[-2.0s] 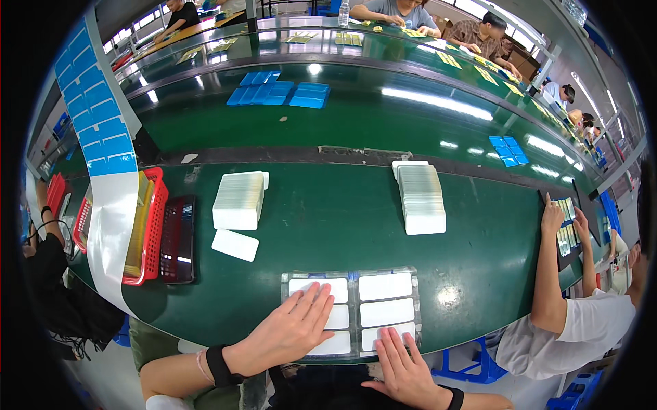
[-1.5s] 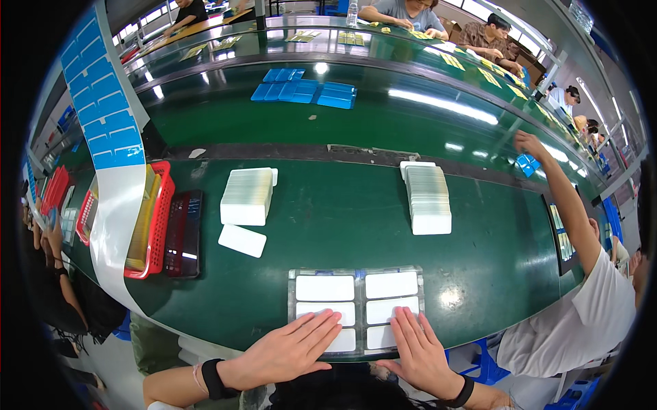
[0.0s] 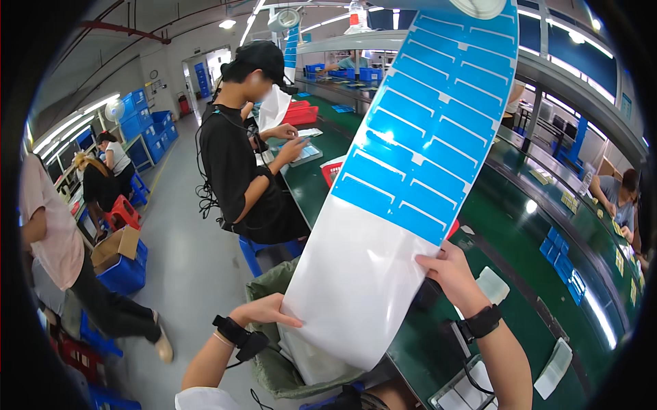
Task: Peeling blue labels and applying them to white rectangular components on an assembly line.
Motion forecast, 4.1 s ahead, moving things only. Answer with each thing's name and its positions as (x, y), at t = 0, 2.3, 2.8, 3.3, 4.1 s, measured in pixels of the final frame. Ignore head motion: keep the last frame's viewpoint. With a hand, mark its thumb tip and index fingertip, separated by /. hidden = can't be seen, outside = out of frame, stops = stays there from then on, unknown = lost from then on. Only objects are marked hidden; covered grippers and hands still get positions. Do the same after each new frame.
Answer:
long backing strip of blue labels: (402, 184) (368, 226) (383, 212) (397, 167) (397, 167)
blue film label sheet: (409, 184) hidden hidden (553, 396) outside
left hand: (298, 323)/(306, 306) (291, 305)/(288, 306) (292, 319)/(284, 313) (571, 376)/(554, 371) (544, 391)/(548, 380)

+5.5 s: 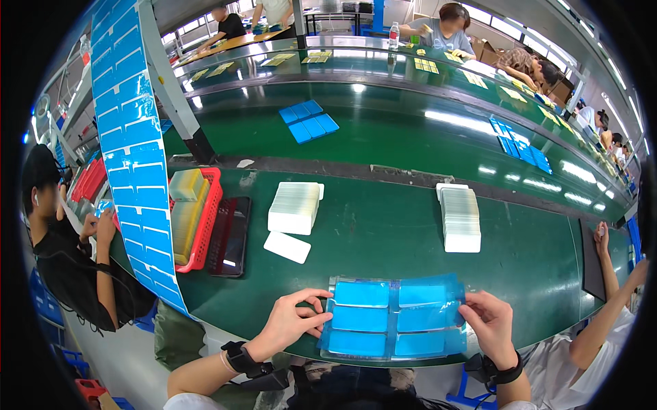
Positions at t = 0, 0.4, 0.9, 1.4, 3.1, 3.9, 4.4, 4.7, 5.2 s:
left hand: (331, 316)/(332, 297) (333, 301)/(333, 295) (327, 338)/(326, 330) (323, 347)/(323, 341) (322, 362)/(330, 347) (337, 343)/(358, 332) (342, 343)/(346, 327) (322, 347)/(330, 330) (318, 349)/(327, 338)
right hand: (460, 310)/(460, 301) (461, 311)/(465, 286) (461, 313)/(469, 281) (462, 315)/(472, 282) (445, 347)/(450, 339) (416, 346)/(426, 333) (418, 320)/(424, 307) (437, 326)/(440, 300) (429, 352)/(453, 321)

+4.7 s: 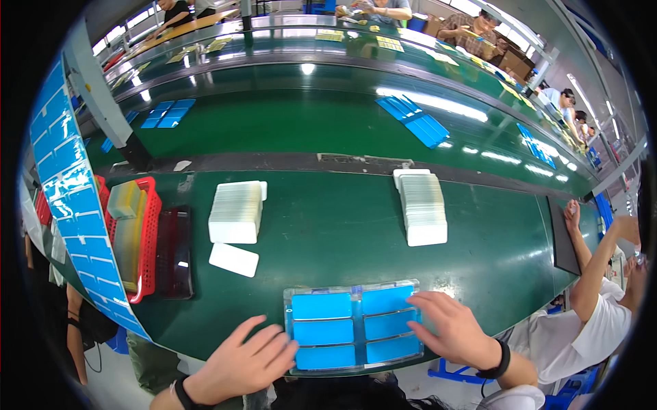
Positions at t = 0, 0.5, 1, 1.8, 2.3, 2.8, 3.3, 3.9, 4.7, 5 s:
blue film label sheet: (357, 328) (357, 324) (358, 351) (315, 350) (250, 355) (226, 349) (219, 349) (222, 345) stops
white rectangular panel 2: (322, 331) (322, 331) (322, 331) (295, 338) (279, 341) (262, 341) stops
white rectangular panel 3: (324, 357) (324, 357) (324, 357) (301, 366) (286, 371) (269, 369) stops
white rectangular panel 4: (388, 299) (391, 298) (357, 309) (279, 328) (205, 330) (185, 323) stops
white rectangular panel 5: (391, 324) (393, 322) (361, 338) (290, 364) (218, 364) (190, 354) stops
white rectangular panel 6: (393, 348) (394, 346) (368, 373) (302, 393) (231, 395) (198, 387) (193, 383) (194, 379) stops
left hand: (289, 366)/(293, 349) (286, 368)/(293, 357) (353, 326)/(378, 312) (256, 361)/(268, 355) (195, 365)/(196, 353) (170, 344)/(172, 338) (162, 343)/(168, 340) (163, 338)/(170, 338) (167, 342)/(171, 336) (169, 343)/(171, 335)
right hand: (408, 328)/(408, 301) (404, 352)/(425, 319) (396, 386)/(386, 358) (346, 299)/(341, 294) (347, 299)/(343, 295) (347, 297)/(344, 292) (348, 298)/(346, 296) stops

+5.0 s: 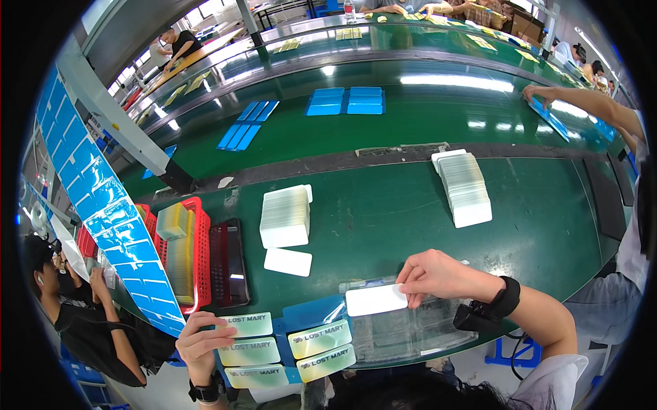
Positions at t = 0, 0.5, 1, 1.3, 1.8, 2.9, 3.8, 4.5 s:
blue film label sheet: (283, 344) (282, 344) (281, 347) (281, 349) (284, 355) (287, 361) (286, 362) (290, 336)
white rectangular panel 4: (243, 325) (242, 326) (239, 329) (239, 333) (238, 342) (240, 353) (238, 355) (260, 315)
white rectangular panel 5: (248, 351) (247, 351) (245, 354) (247, 357) (250, 370) (254, 380) (253, 382) (262, 335)
white rectangular panel 6: (257, 375) (255, 374) (254, 377) (256, 380) (260, 393) (264, 399) (264, 402) (266, 355)
left hand: (229, 345)/(232, 338) (227, 345)/(231, 339) (226, 350)/(228, 343) (227, 353)/(228, 346) (228, 369)/(230, 362) (233, 382)/(234, 375) (232, 387)/(232, 380) (267, 328)/(270, 305)
right hand: (403, 287)/(404, 286) (407, 285)/(410, 286) (409, 290)/(417, 276) (400, 337)/(393, 305) (360, 306)/(352, 288) (345, 309)/(350, 315) (346, 311)/(347, 316) (351, 310)/(356, 314)

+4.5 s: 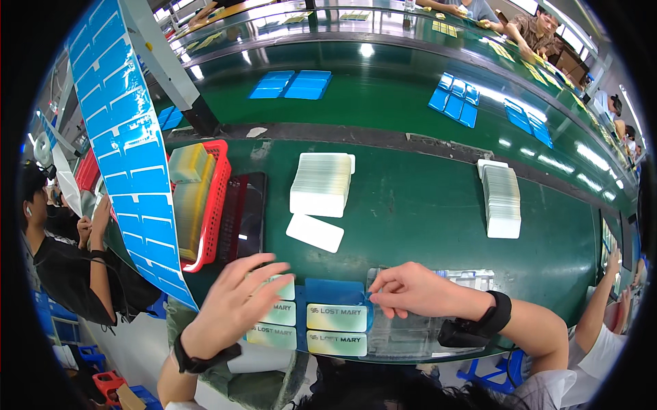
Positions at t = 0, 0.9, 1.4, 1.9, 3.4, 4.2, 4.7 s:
blue film label sheet: (302, 317) (306, 321) (420, 375) (457, 370) (456, 352) (467, 349) (456, 358)
white rectangular panel 3: (337, 343) (349, 325) hidden hidden hidden hidden hidden
white rectangular panel 5: (270, 312) (272, 325) hidden hidden hidden hidden hidden
white rectangular panel 6: (271, 335) (284, 339) hidden hidden hidden hidden hidden
left hand: (276, 303)/(287, 278) (339, 295)/(342, 274) (408, 385)/(423, 349) (448, 381)/(462, 351) (448, 359)/(466, 333) (454, 363)/(474, 331) (454, 363)/(479, 341)
right hand: (375, 299)/(375, 302) (405, 292)/(403, 282) (446, 366)/(474, 369) (479, 359)/(506, 355) (495, 331)/(510, 339) (493, 344)/(506, 334) (491, 348)/(509, 332)

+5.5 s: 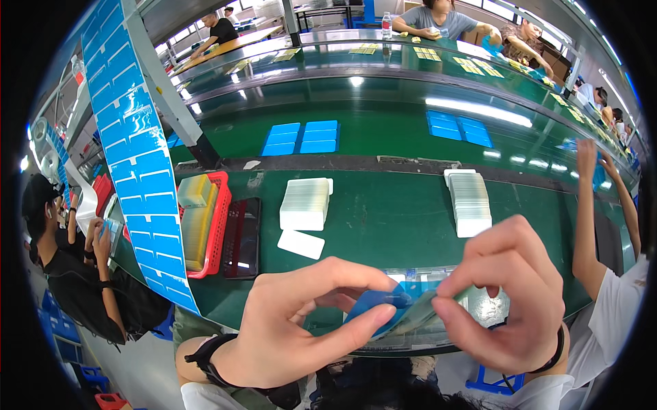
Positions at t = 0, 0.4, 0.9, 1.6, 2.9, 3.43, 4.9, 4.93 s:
blue film label sheet: (392, 310) (390, 307) (391, 307) (393, 309) (397, 315) (397, 313) (400, 337) (401, 338)
left hand: (384, 320)/(389, 281) (388, 318)/(398, 284) (384, 320)/(389, 287) (391, 320)/(398, 288) (375, 323)/(378, 294) (375, 319)/(376, 296) (384, 335)/(396, 309) (384, 335)/(395, 309)
right hand: (439, 302)/(448, 282) (420, 311)/(427, 288) (423, 310)/(426, 296) (423, 305)/(430, 292) (425, 320)/(429, 308) (425, 319)/(430, 309) (445, 320)/(438, 300) (448, 322)/(440, 302)

